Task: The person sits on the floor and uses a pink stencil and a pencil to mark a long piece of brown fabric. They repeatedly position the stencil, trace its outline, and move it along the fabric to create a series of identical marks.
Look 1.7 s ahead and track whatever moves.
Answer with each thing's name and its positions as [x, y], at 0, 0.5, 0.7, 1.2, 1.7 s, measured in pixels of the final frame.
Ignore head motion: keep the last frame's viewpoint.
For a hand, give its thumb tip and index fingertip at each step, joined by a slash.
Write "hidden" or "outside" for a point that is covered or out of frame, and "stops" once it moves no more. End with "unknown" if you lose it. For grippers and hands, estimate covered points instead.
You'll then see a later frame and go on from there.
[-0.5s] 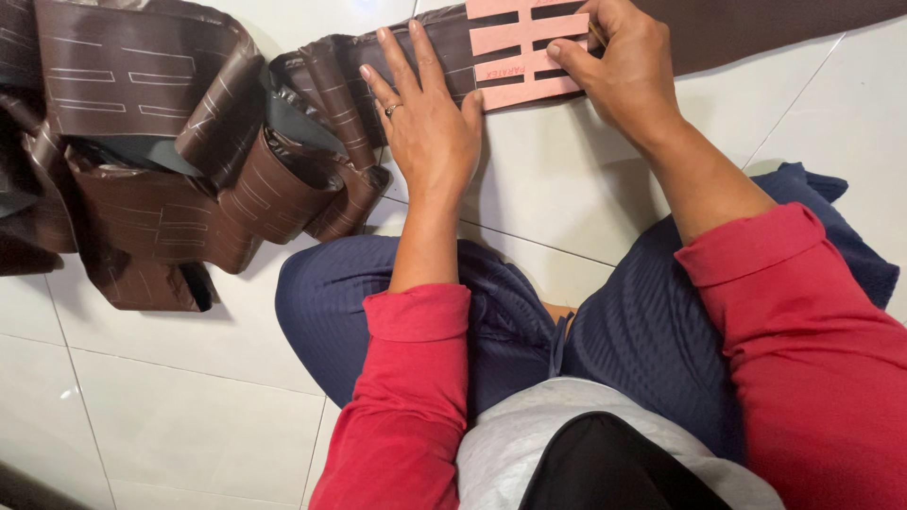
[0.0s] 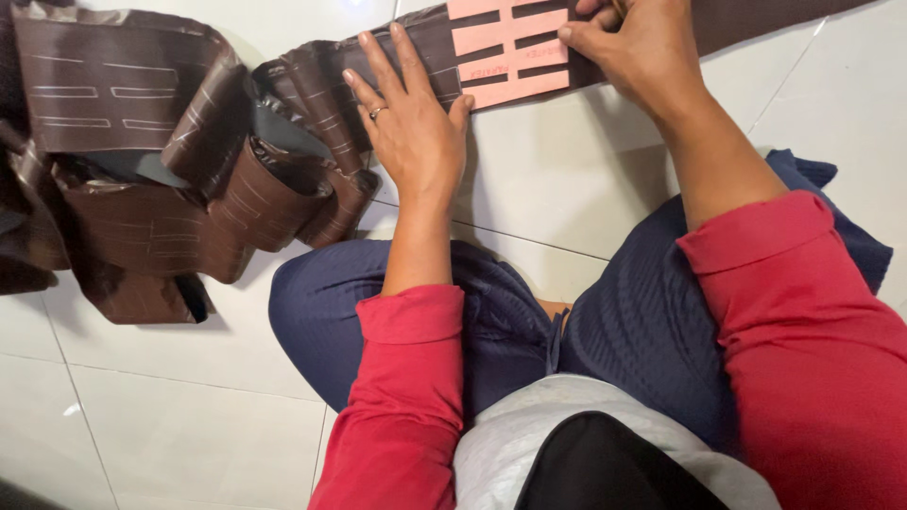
left hand: [469, 102]/[391, 28] [467, 105]/[456, 77] [489, 114]/[488, 89] [521, 158]/[540, 90] [524, 159]/[538, 94]

